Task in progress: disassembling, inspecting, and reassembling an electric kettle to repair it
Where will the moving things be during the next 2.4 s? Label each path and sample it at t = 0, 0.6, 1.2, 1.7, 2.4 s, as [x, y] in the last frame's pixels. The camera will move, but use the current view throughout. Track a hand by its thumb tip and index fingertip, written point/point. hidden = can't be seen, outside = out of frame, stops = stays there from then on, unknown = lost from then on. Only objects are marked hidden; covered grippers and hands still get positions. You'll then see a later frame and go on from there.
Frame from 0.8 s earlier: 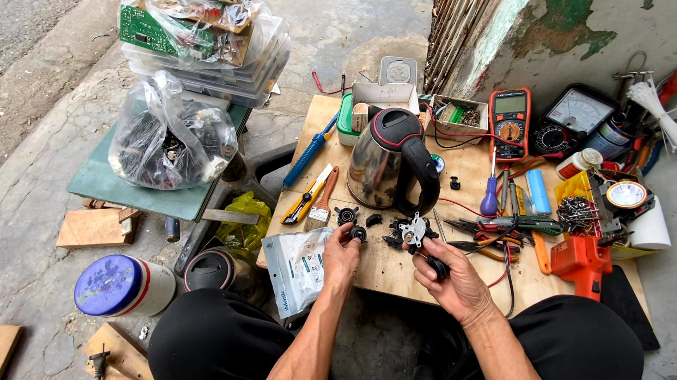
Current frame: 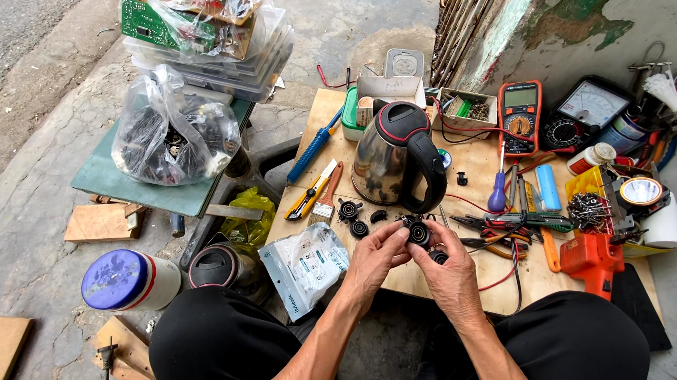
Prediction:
black kettle thermostat coupler with metal plate: [418, 232] [407, 233] [369, 232] [388, 244] [389, 244]
round black kettle base connector: [438, 258] hidden hidden [439, 268] [421, 249]
left hand: [406, 230]/[408, 222] [397, 229]/[408, 223] [361, 235]/[358, 233] [379, 242]/[378, 235] [378, 245]/[378, 236]
right hand: [410, 246]/[422, 223] [423, 240]/[418, 226] [454, 244]/[453, 240] [430, 240]/[424, 246] [430, 252]/[425, 235]

